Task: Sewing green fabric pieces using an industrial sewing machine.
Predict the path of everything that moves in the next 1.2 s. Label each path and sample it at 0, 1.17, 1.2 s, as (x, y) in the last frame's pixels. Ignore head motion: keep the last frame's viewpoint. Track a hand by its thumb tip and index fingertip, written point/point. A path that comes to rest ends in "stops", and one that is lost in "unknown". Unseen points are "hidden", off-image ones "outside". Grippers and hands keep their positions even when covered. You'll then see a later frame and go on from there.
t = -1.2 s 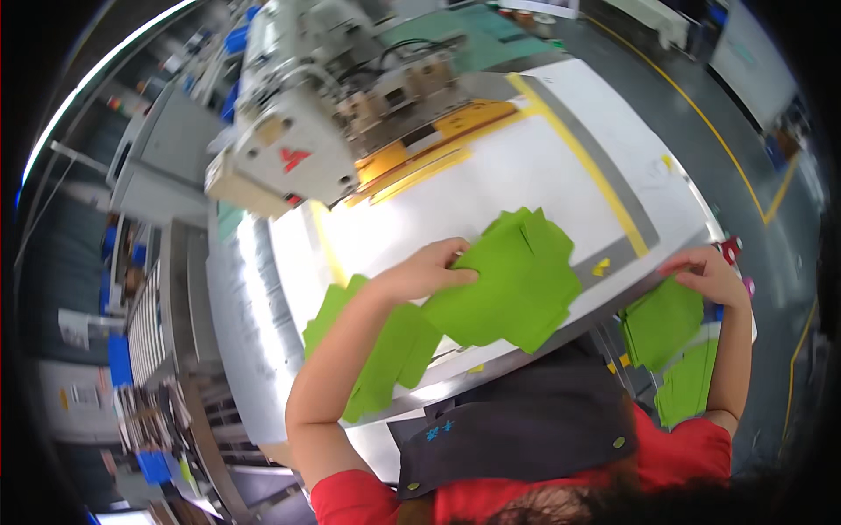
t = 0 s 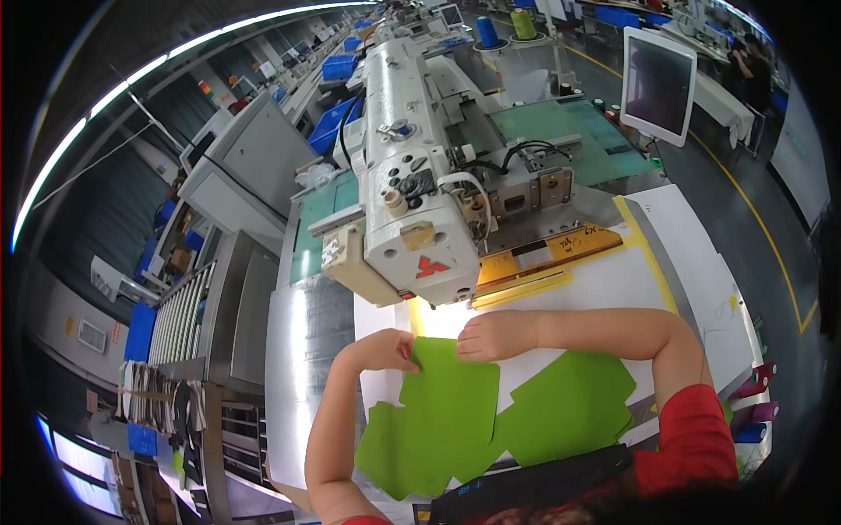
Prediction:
single green fabric piece: (451, 390) (533, 310) (535, 309)
left hand: (416, 369)/(415, 358) (526, 342)/(520, 305) (528, 345)/(521, 307)
right hand: (475, 351)/(462, 353) (573, 302)/(563, 291) (575, 301)/(566, 290)

